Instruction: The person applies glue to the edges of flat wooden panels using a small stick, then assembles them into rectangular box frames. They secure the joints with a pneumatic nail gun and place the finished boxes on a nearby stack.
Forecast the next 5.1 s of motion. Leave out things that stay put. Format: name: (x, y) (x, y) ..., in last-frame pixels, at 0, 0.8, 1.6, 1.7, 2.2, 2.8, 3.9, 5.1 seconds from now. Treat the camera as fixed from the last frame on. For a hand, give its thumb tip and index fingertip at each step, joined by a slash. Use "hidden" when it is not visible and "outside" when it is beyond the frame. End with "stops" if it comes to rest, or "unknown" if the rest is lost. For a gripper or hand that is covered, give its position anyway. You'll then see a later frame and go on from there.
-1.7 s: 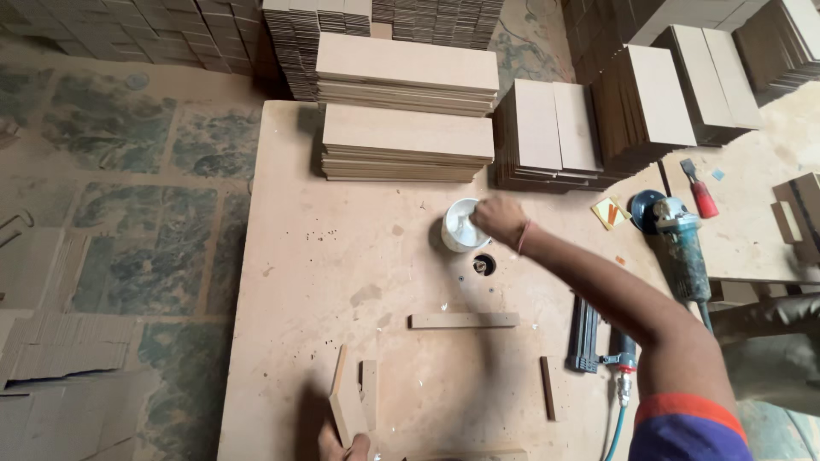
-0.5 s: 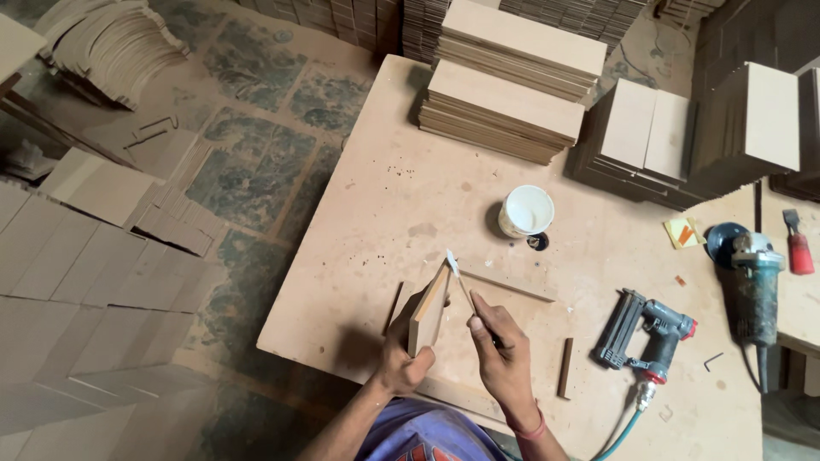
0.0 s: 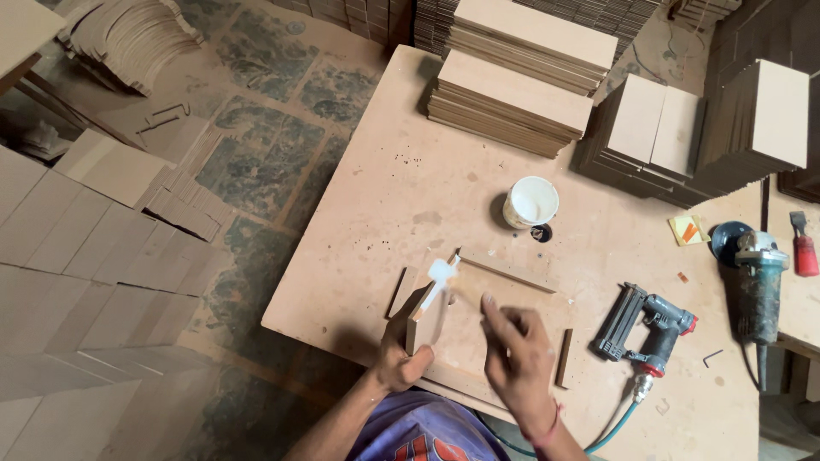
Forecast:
wooden glue stick: (471, 296) (492, 320) (438, 322) (438, 331) (416, 334) (395, 314) (440, 342) (473, 240)
short wooden panel: (430, 307) (424, 302) (431, 303) (425, 302) (374, 311) (375, 322) (351, 310) (357, 304)
short wooden panel: (424, 307) (418, 302) (425, 303) (418, 302) (364, 318) (364, 327) hidden hidden
left hand: (421, 349)/(443, 296) (406, 340)/(421, 277) (409, 353)/(420, 285) (407, 348)/(414, 283) (382, 351)/(388, 304) (376, 355)/(383, 304) (350, 337)/(365, 281) (353, 335)/(382, 285)
right hand: (489, 327)/(485, 299) (467, 342)/(478, 333) (433, 320)/(440, 316) (436, 323)/(437, 319) (424, 351)/(411, 315) (414, 333)/(399, 305) (499, 353)/(448, 329) (512, 262)/(481, 237)

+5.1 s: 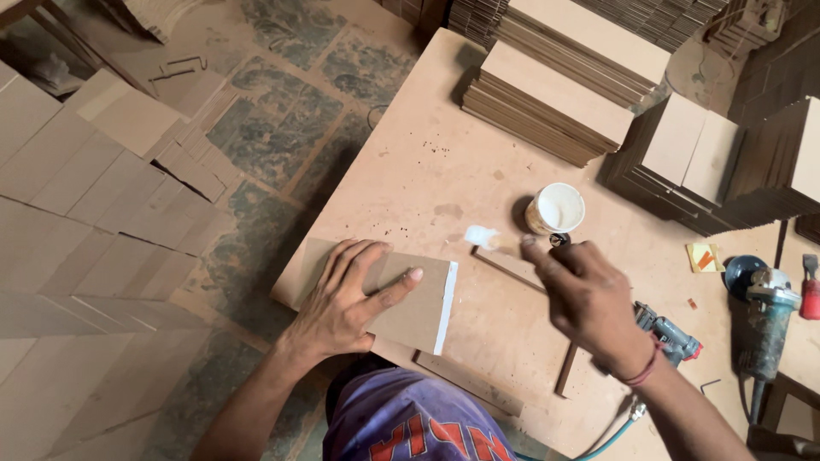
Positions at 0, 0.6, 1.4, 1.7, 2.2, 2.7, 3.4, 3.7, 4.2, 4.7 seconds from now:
wooden glue stick: (512, 246) (508, 311) (454, 308) (429, 364) (472, 292) (452, 346) (504, 268) (543, 242) (580, 204) (575, 228)
short wooden panel: (384, 292) (346, 261) (361, 264) (359, 257) (362, 256) (361, 256) (437, 255) (465, 253) (379, 251) (357, 239)
left hand: (372, 321)/(417, 278) (373, 291)/(373, 234) (338, 269)/(345, 219) (333, 263)/(346, 211) (337, 259)/(349, 208) (336, 257)/(351, 204) (446, 284)/(415, 238) (468, 313)/(429, 241) (366, 267)/(374, 261) (352, 260)/(357, 251)
right hand: (549, 274)/(524, 244) (523, 329)/(503, 295) (457, 311)/(443, 310) (441, 367)/(428, 354) (478, 306)/(478, 282) (474, 365)/(455, 337) (437, 296)/(493, 261) (478, 256)/(516, 240) (583, 222)/(583, 218) (581, 242)/(581, 242)

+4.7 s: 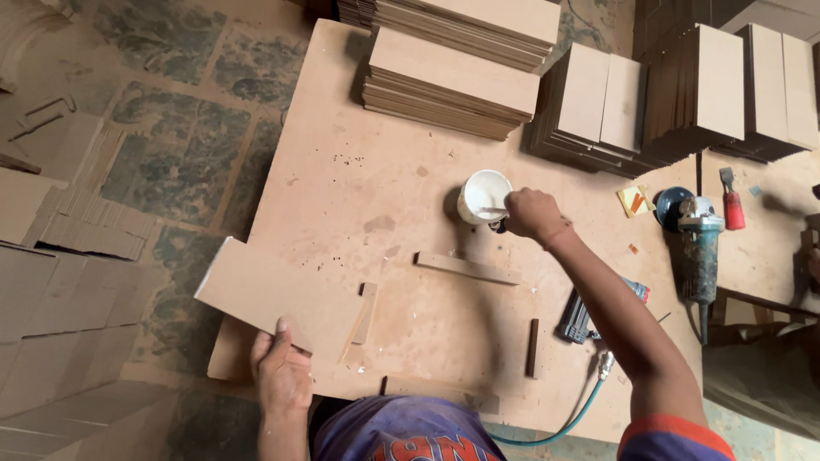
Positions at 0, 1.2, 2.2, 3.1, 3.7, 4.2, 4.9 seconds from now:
wooden glue stick: (500, 211) (417, 326) (433, 294) (490, 214) (539, 197) stops
short wooden panel: (282, 298) (310, 324) (295, 330) (291, 343) (433, 284) (582, 328) (578, 329)
short wooden panel: hidden hidden hidden hidden (339, 313) (271, 293) (302, 292)
left hand: (281, 323)/(288, 309) (319, 317)/(322, 304) (309, 322)/(314, 310) (307, 359)/(309, 337) (358, 343)/(355, 340) (298, 291)/(331, 286) (280, 305)/(317, 263)
right hand: (517, 215)/(517, 214) (440, 341)/(429, 320) (455, 305)/(446, 286) (503, 217)/(497, 212) (421, 314)/(421, 307) (554, 355)/(564, 359) (551, 359)/(566, 363)

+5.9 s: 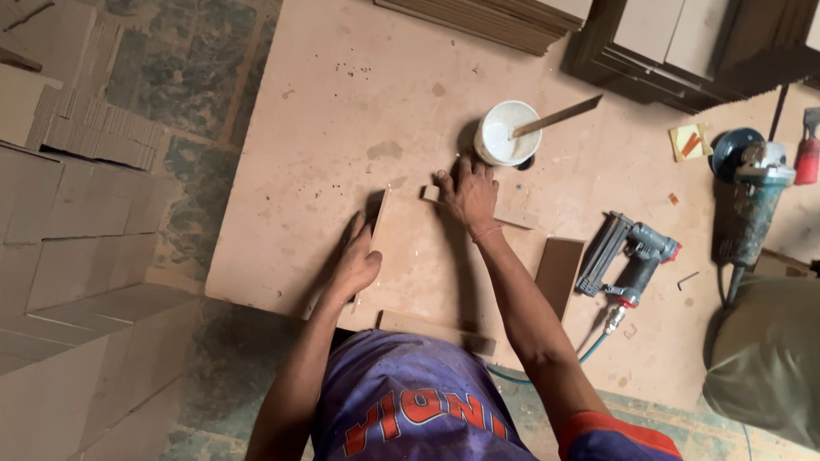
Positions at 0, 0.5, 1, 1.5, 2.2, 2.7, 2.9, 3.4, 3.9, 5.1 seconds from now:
long wooden panel: hidden hidden hidden hidden hidden hidden hidden outside (460, 116) (485, 205)
right hand: (442, 174)/(465, 153) (430, 194)/(436, 161) (365, 220)/(390, 185) (361, 227)/(384, 188) (352, 221)/(397, 187) (376, 250)/(390, 203) (431, 171)/(439, 164) outside (526, 140)/(516, 119) (517, 222)/(499, 196)

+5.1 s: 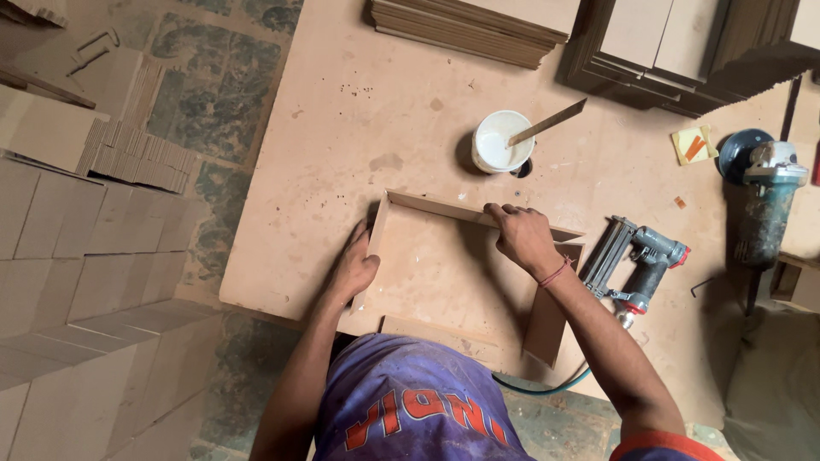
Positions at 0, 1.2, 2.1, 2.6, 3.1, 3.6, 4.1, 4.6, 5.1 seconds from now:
short wooden panel: (373, 246) (387, 250) (395, 245) (377, 249) (323, 254) stops
long wooden panel: (477, 216) (477, 224) (484, 223) (481, 224) (497, 243) stops
long wooden panel: (487, 9) (487, 9) (487, 9) (487, 9) (487, 9) (466, 24) (474, 16) (660, 189) (425, 380)
left hand: (372, 258)/(373, 222) (383, 225)/(384, 184) (383, 223)/(393, 184) (395, 217)/(388, 183) (306, 228)/(289, 208) (289, 229)/(293, 219) (315, 210)/(314, 203) (347, 204)/(348, 213) (340, 290)/(374, 262)
right hand: (509, 234)/(491, 209) (561, 265)/(606, 246) (560, 282)/(572, 247) (560, 277)/(572, 246) (452, 97)/(471, 94) (442, 37)/(445, 6) (449, 6)/outside (522, 192)/(530, 191) (431, 389)/(443, 383)

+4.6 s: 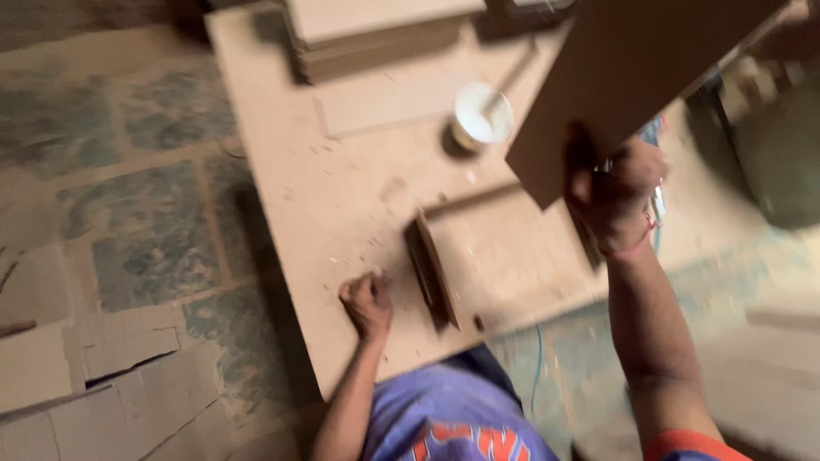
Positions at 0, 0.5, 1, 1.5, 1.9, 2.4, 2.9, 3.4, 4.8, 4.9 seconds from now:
short wooden panel: (583, 230) (583, 230) (583, 230) (583, 230) (583, 230) (583, 230) (583, 230) (583, 230) (558, 256) (559, 259)
short wooden panel: (436, 269) (436, 269) (431, 276) (434, 288) (436, 287) (442, 290) (447, 293) (457, 289) (568, 335) (568, 335)
long wooden panel: (634, 77) (575, 359) (574, 334) (573, 330) (572, 328) (579, 333) (580, 332) (586, 331) (627, 352) (627, 353)
left hand: (379, 274)/(384, 281) (449, 342)/(454, 297) (466, 376)/(477, 325) (469, 371)/(472, 331) (470, 372)/(472, 334) (471, 377)/(475, 339) (476, 377)/(478, 344) (477, 371)/(485, 335) (659, 322)/(663, 290) (659, 321)/(661, 290)
right hand: (575, 139)/(584, 133) (575, 363)/(578, 351) (573, 339)/(586, 330) (571, 333)/(586, 327) (566, 336)/(582, 333) (563, 337)/(587, 337) (552, 336)/(594, 339) (560, 329)/(585, 323) (641, 321)/(633, 313) (642, 322)/(635, 313)

